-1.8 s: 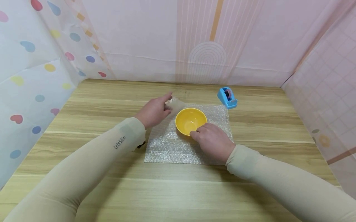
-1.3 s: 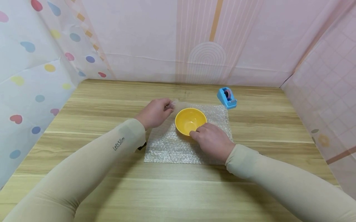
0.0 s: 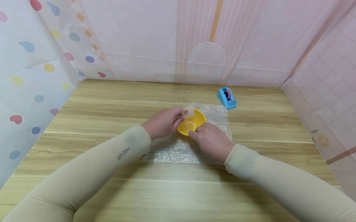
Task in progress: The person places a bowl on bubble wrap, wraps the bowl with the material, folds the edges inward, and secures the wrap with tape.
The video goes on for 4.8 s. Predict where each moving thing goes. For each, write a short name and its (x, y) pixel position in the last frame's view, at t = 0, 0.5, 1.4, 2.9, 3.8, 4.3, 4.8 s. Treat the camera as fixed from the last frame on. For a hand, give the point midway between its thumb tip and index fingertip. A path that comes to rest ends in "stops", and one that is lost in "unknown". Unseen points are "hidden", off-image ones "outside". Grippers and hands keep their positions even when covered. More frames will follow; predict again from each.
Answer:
left hand: (175, 120) (179, 123) (176, 127) (178, 130) stops
right hand: (186, 136) (185, 136) (187, 136) (213, 118) (211, 115) (216, 109) (209, 113)

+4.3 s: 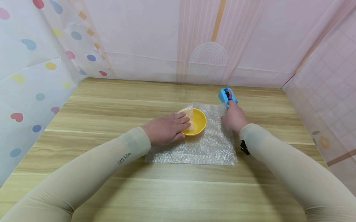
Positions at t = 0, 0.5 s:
right hand: (217, 109) (210, 113)

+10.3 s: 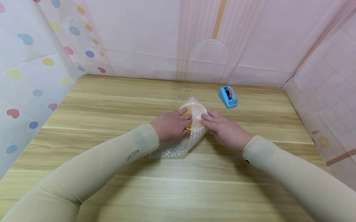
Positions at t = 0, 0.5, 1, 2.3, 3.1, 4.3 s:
clear bubble wrap sheet: (189, 130) (189, 130) (189, 130) (187, 130) (185, 128) (184, 125)
left hand: (183, 125) (182, 126) (180, 127) (181, 118) (169, 114) (153, 127)

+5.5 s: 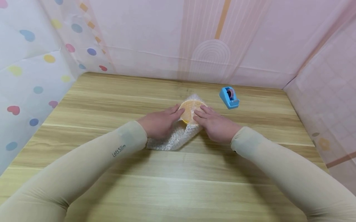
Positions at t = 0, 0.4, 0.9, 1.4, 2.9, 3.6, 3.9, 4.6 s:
clear bubble wrap sheet: (185, 125) (186, 125) (186, 125) (186, 126) (184, 126) (185, 123) (187, 121) (191, 116)
left hand: (171, 118) (172, 115) (173, 117) (176, 119) (154, 135) (162, 120) (168, 118) (174, 115)
right hand: (190, 121) (191, 120) (189, 120) (187, 121) (184, 121) (182, 121) (182, 121) (188, 125)

